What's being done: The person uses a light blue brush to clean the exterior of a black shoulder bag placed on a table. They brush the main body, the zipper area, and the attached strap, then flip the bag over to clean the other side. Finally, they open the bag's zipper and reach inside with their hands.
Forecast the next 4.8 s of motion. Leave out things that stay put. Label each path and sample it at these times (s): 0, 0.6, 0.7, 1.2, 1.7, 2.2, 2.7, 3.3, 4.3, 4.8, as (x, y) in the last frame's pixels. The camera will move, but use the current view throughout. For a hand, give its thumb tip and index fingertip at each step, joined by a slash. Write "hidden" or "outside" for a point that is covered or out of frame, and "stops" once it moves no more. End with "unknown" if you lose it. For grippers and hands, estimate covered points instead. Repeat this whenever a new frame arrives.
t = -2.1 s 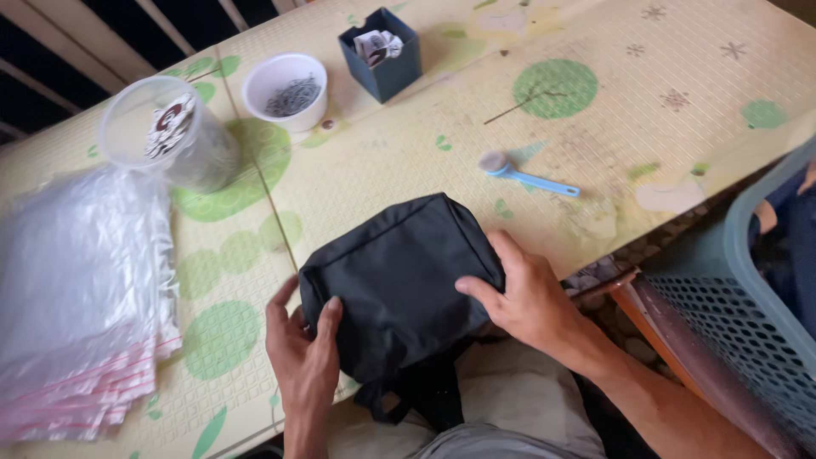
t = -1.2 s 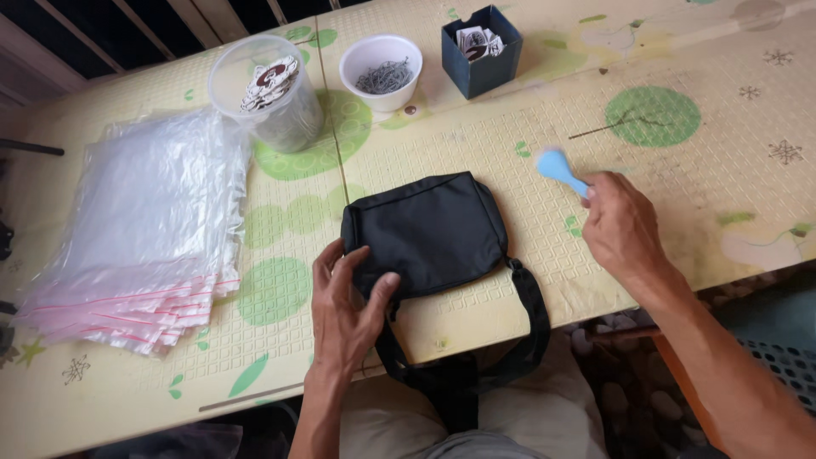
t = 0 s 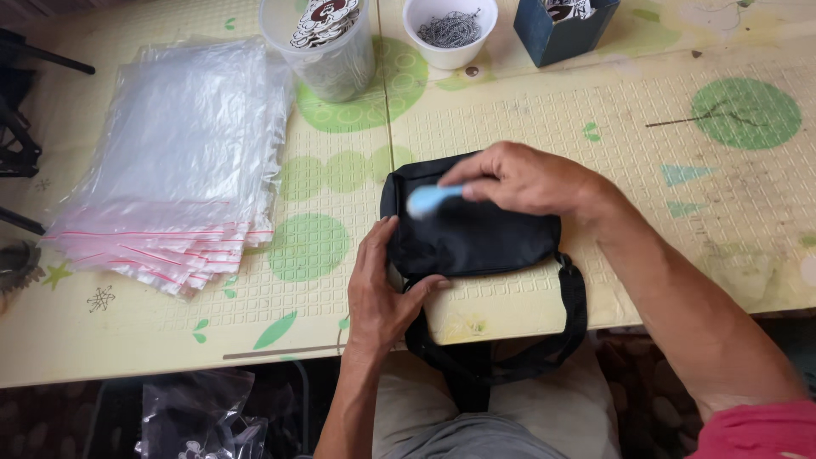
light blue brush: (446, 194) (487, 257) (476, 182) (510, 245) (530, 154) (576, 227) (424, 188) (466, 165) (440, 269) (581, 231)
left hand: (448, 279)/(392, 218) (452, 277)/(410, 235) (454, 277)/(408, 234) (451, 275)/(408, 234) (452, 274)/(410, 235) (451, 273)/(409, 234) (454, 274)/(407, 232) (447, 274)/(366, 217) (418, 280)/(408, 236) (464, 272)/(422, 242)
right hand: (465, 187)/(437, 193) (506, 245)/(477, 253) (501, 186)/(480, 185) (534, 238)/(508, 241) (549, 162)/(530, 149) (603, 224)/(573, 224) (433, 196)/(420, 180) (484, 177)/(461, 157) (468, 282)/(436, 259) (603, 251)/(585, 217)

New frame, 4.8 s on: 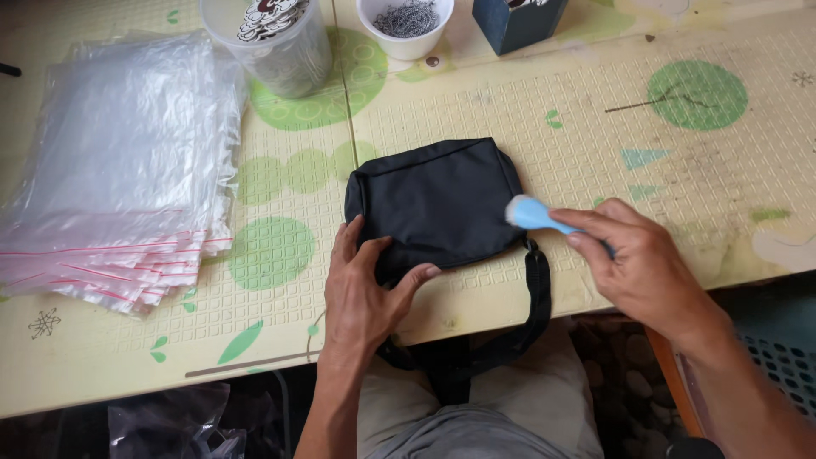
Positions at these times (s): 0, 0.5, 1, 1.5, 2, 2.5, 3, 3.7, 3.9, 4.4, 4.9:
light blue brush: (548, 222) (491, 129) (471, 145) (456, 144) (460, 97) (545, 117) (469, 124) (514, 154) (557, 218) (522, 251) (439, 269)
left hand: (434, 270)/(390, 242) (424, 258)/(385, 243) (360, 193)/(350, 175) (402, 220)/(383, 212) (397, 220)/(366, 200) (490, 110)/(461, 135) (473, 150)/(450, 147) (468, 152)/(449, 148) (472, 141)/(467, 147) (469, 137)/(467, 136) (462, 135)/(469, 142)
right hand: (569, 241)/(550, 208) (501, 148)/(491, 116) (484, 176)/(474, 138) (468, 161)/(457, 141) (471, 106)/(457, 95) (560, 134)/(546, 114) (483, 128)/(463, 111) (535, 167)/(514, 149) (585, 227)/(555, 214) (545, 269)/(529, 240) (456, 289)/(444, 257)

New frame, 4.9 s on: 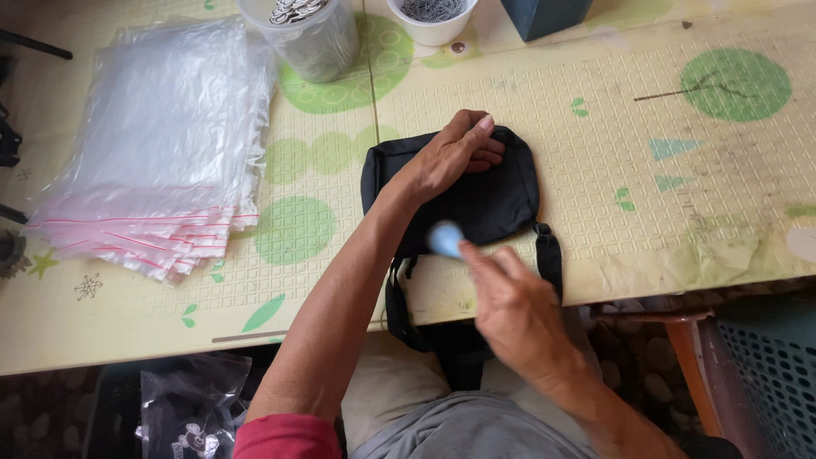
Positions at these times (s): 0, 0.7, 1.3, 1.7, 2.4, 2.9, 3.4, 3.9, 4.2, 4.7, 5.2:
black shoulder bag: (453, 194) (479, 196) (478, 199) (477, 200) (483, 189) (481, 197) (483, 195) (485, 192) (483, 192) stops
light blue brush: (458, 250) (528, 235) (396, 350) (462, 341) (482, 274) (462, 288) (557, 247) (509, 256) (561, 238) (530, 248) (478, 262)
left hand: (488, 118)/(495, 128) (466, 246)/(457, 242) (455, 216)/(464, 219) (476, 289)/(464, 245) (465, 244)/(469, 250) (462, 229)/(465, 245) (476, 259)/(467, 245) (464, 217)/(444, 235) (462, 212)/(440, 230) (457, 212)/(457, 226) (460, 216)/(459, 228)
right hand: (473, 271)/(463, 239) (502, 267)/(534, 259) (424, 347)/(419, 346) (456, 355)/(475, 348) (484, 251)/(509, 278) (464, 282)/(484, 292) (570, 244)/(594, 261) (529, 277)/(522, 262) (569, 259)/(560, 242) (544, 273)/(541, 258) (493, 279)/(485, 272)

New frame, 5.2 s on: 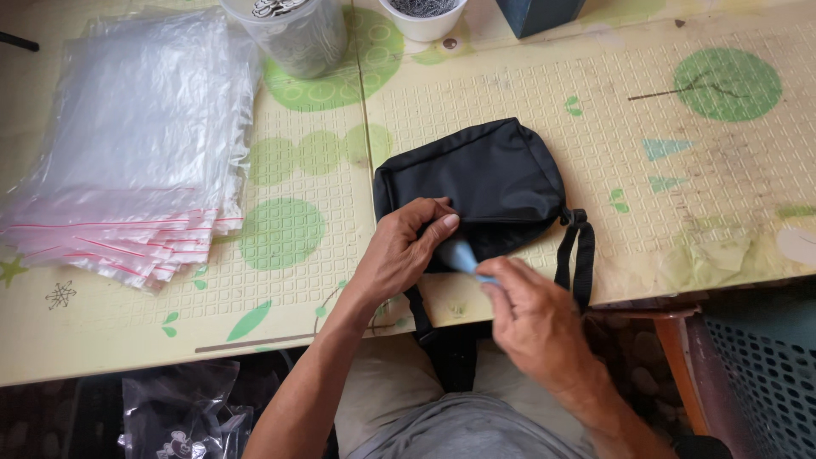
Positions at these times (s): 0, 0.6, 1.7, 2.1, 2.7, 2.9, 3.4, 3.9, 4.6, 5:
black shoulder bag: (469, 190) (473, 192) (472, 164) (471, 163) (468, 163) (468, 162) (465, 163) (466, 164) (469, 159) (469, 157)
light blue brush: (471, 266) (605, 247) (484, 216) (451, 262) (464, 273) (442, 266) (444, 272) (447, 270) (453, 258) (459, 253)
left hand: (452, 221)/(451, 232) (463, 231)/(460, 237) (426, 260)/(427, 243) (411, 259)/(417, 249) (411, 259)/(410, 247) (419, 280)/(412, 243) (404, 301)/(420, 251) (405, 314)/(428, 254) (405, 326)/(427, 251) (397, 333)/(427, 245)
right hand: (487, 284)/(478, 277) (618, 273)/(609, 256) (477, 242)/(480, 196) (474, 279)/(443, 256) (487, 292)/(463, 264) (465, 283)/(439, 257) (464, 293)/(439, 262) (476, 285)/(444, 258) (472, 274)/(453, 250) (474, 269)/(459, 240)

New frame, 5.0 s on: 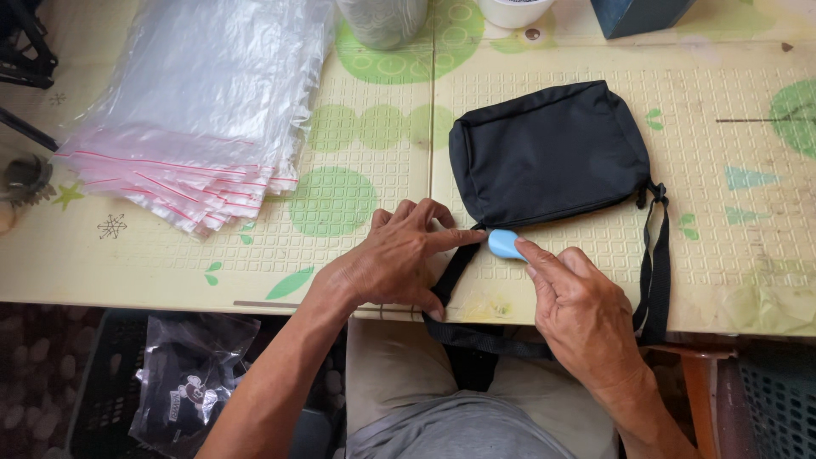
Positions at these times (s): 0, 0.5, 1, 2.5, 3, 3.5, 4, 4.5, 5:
black shoulder bag: (548, 154) (541, 149) (537, 149) (553, 147) (552, 152) (557, 150) (560, 151) stops
light blue brush: (518, 251) (462, 296) (478, 248) (518, 201) (544, 210) (528, 280) (519, 303) (559, 341) (700, 224)
left hand: (439, 320)/(484, 238) (437, 330)/(479, 221) (430, 335)/(477, 220) (506, 225)/(472, 215) (500, 229)/(474, 219) (487, 239)/(483, 213) (497, 232)/(486, 200) (480, 230)/(480, 197) (622, 218)/(665, 179)
right hand: (531, 271)/(521, 239) (483, 317)/(456, 286) (501, 264)/(477, 239) (541, 222)/(513, 195) (561, 237)/(546, 202) (546, 299)/(519, 270) (538, 323)/(509, 294) (591, 358)/(556, 329) (628, 255)/(718, 218)

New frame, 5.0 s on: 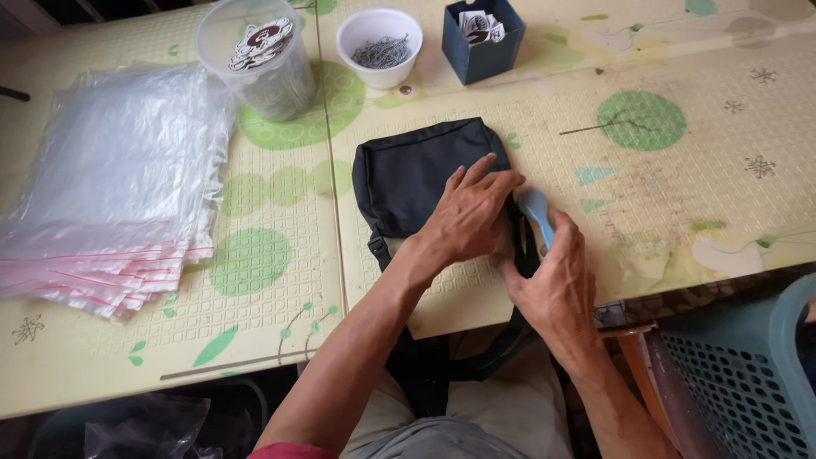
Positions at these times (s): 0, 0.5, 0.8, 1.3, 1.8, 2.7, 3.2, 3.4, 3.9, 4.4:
light blue brush: (542, 218) (563, 229) (569, 217) (522, 228) (547, 229) (560, 235) (561, 231) (535, 220) (542, 222) (531, 243)
left hand: (494, 226)/(514, 188) (489, 206)/(510, 205) (505, 228)/(504, 197) (501, 209)/(500, 188) (490, 200)/(504, 191) (543, 233)/(515, 218) (507, 232)/(492, 209) (503, 237)/(485, 209) (497, 239)/(490, 217) (493, 239)/(492, 217)
right hand: (499, 255)/(553, 211) (567, 246)/(576, 230) (574, 234)/(580, 217) (532, 237)/(526, 236) (560, 237)/(554, 232) (577, 254)/(572, 228) (570, 250)/(567, 225) (546, 230)/(537, 209) (553, 236)/(541, 218) (544, 261)/(528, 244)

